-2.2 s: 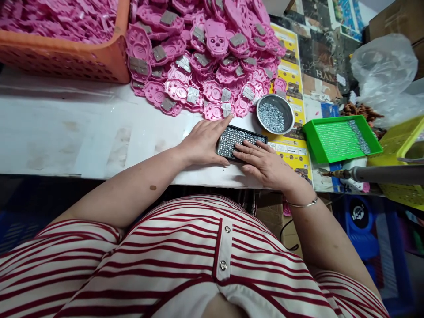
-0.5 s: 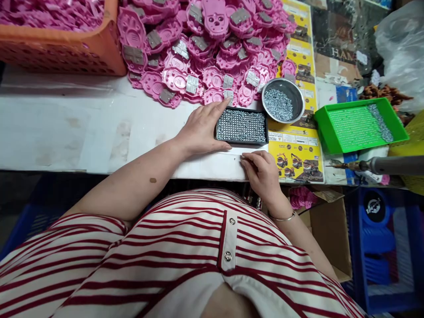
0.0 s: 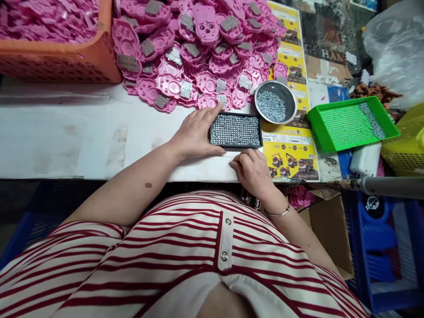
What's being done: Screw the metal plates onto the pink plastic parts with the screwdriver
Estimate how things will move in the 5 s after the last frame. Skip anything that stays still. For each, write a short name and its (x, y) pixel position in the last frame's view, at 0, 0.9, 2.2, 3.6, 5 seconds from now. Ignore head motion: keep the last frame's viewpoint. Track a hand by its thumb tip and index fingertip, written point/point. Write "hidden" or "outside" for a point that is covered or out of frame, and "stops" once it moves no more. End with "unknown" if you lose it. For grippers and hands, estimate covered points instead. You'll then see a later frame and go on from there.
black screw tray: (236, 131) (241, 137) (269, 147) (237, 143) (244, 147)
left hand: (225, 153)/(226, 101) (227, 157)/(230, 124) (246, 134)/(284, 73) (236, 155)/(220, 114) (239, 167)/(224, 113)
right hand: (233, 161)/(234, 162) (269, 128)/(263, 121) (293, 144)/(279, 129) (230, 137)/(222, 128) (264, 136)/(263, 122)

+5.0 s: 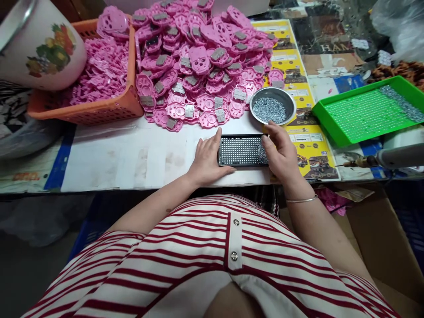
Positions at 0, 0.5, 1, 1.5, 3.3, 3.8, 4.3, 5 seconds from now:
black screw tray: (243, 151) (266, 152) (279, 163) (270, 171) (319, 174) stops
pink plastic part: hidden hidden hidden hidden hidden (323, 213) (323, 210) (323, 196)
left hand: (241, 170)/(221, 124) (248, 170)/(231, 108) (248, 176)/(236, 123) (244, 182)/(243, 142) (288, 179)/(284, 141) (287, 180)/(280, 142) (288, 179)/(284, 142) (288, 180)/(284, 143)
right hand: (259, 138)/(258, 126) (292, 134)/(277, 126) (303, 140)/(289, 136) (321, 220)/(307, 206) unknown

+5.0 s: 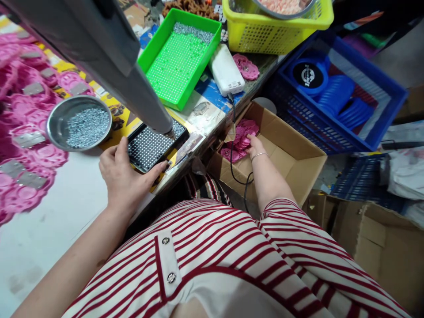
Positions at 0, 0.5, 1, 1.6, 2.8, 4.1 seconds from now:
black screw tray: (155, 143) (155, 142) (155, 140) (150, 138) (78, 157) (78, 157)
pink plastic part: (225, 137) (195, 133) (192, 119) (247, 160) outside hidden
left hand: (164, 161)/(125, 133) (164, 161)/(126, 133) (166, 162)/(126, 132) (153, 162)/(116, 133) (3, 266)/outside outside

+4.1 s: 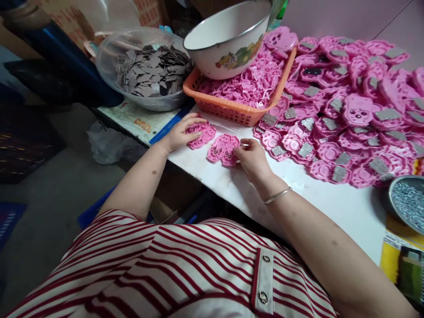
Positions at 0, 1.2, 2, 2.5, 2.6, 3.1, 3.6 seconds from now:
pink plastic part: hidden hidden (183, 118) (182, 125) stops
pink plastic part: (205, 134) (202, 133) (200, 130) (192, 134) (192, 134) (192, 134) (199, 136)
pink plastic part: (221, 148) (226, 149) (233, 152) (232, 153) (232, 151) (229, 151) (224, 149)
pink plastic part: (231, 153) (238, 153) (246, 156) (246, 157) (246, 157) (246, 161) (239, 159)
left hand: (201, 135)/(204, 122) (213, 142)/(203, 117) (207, 135)/(201, 114) (226, 155)/(226, 136) (235, 166)/(238, 149) (232, 163)/(229, 152) (213, 140)/(206, 124)
right hand: (234, 148)/(237, 140) (239, 151)/(245, 142) (247, 154)/(254, 145) (247, 154)/(254, 146) (247, 154)/(253, 147) (250, 158)/(256, 151) (245, 162)/(250, 154)

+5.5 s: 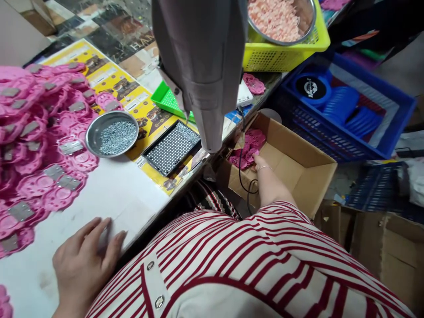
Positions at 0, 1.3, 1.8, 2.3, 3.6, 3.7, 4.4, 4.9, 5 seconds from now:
pink plastic part: hidden hidden (271, 147) (230, 193) (28, 234) (32, 231) (30, 253) (21, 264) (22, 260)
pink plastic part: hidden hidden hidden hidden hidden hidden (43, 242) (31, 252) (32, 248)
pink plastic part: hidden hidden hidden hidden hidden hidden (9, 257) outside outside
pink plastic part: hidden hidden hidden hidden hidden hidden (59, 225) (52, 223) (52, 218)
left hand: (120, 231)/(108, 217) (121, 229)/(108, 218) (122, 228)/(110, 217) (117, 221)/(106, 207) (27, 235)/(22, 216) (32, 232)/(26, 213) (69, 256)/(21, 230) (61, 269)/(9, 239) (63, 265)/(10, 236)

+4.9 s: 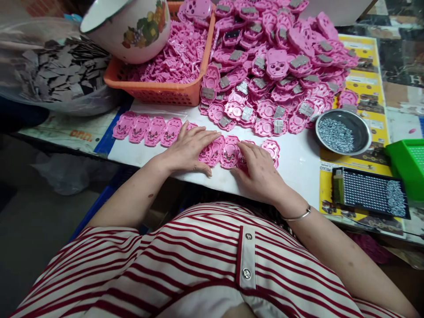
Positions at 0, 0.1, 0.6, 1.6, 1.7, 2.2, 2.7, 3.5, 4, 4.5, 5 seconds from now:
pink plastic part: (138, 129) (138, 129) (138, 129) (138, 129) (138, 129) (138, 129) (137, 125) (158, 128) (155, 132) stops
pink plastic part: (154, 131) (154, 131) (154, 131) (154, 131) (154, 131) (154, 131) (154, 131) (172, 133) (170, 137) stops
pink plastic part: (171, 133) (171, 133) (171, 133) (171, 133) (171, 133) (171, 133) (171, 133) (190, 134) (188, 136) stops
pink plastic part: (188, 133) (188, 133) (188, 133) (188, 133) (188, 133) (188, 133) (188, 133) (207, 138) (206, 141) stops
pink plastic part: (211, 151) (213, 150) (209, 152) (224, 158) (226, 157) (227, 159) (226, 151) (232, 145) (231, 152) stops
pink plastic part: (217, 150) (219, 149) (223, 150) (239, 159) (242, 158) (243, 159) (245, 152) (252, 150) (250, 160) stops
pink plastic part: (230, 152) (230, 152) (238, 154) (264, 164) (263, 164) (262, 164) (266, 156) (269, 167) stops
pink plastic part: (247, 155) (251, 153) (266, 157) (281, 168) (284, 169) (281, 169) (288, 174) stops
pink plastic part: (270, 154) (270, 154) (284, 162) (304, 169) (305, 169) (300, 170) (304, 172) (304, 172) (307, 173) stops
left hand: (213, 175)/(221, 134) (216, 174)/(223, 134) (222, 174)/(226, 132) (235, 179)/(241, 140) (237, 181)/(244, 143) (244, 187)/(249, 144) (140, 115)/(124, 100) (167, 131)/(159, 115) (182, 142)/(171, 119) (213, 156)/(206, 135) (215, 158)/(208, 139)
right hand: (233, 167)/(236, 143) (238, 167)/(241, 144) (226, 172)/(234, 139) (257, 181)/(268, 151) (266, 180)/(284, 149) (274, 176)/(297, 154) (237, 185)/(234, 159) (219, 173)/(224, 149) (271, 155)/(282, 134) (307, 183)/(320, 169) (306, 181)/(322, 170)

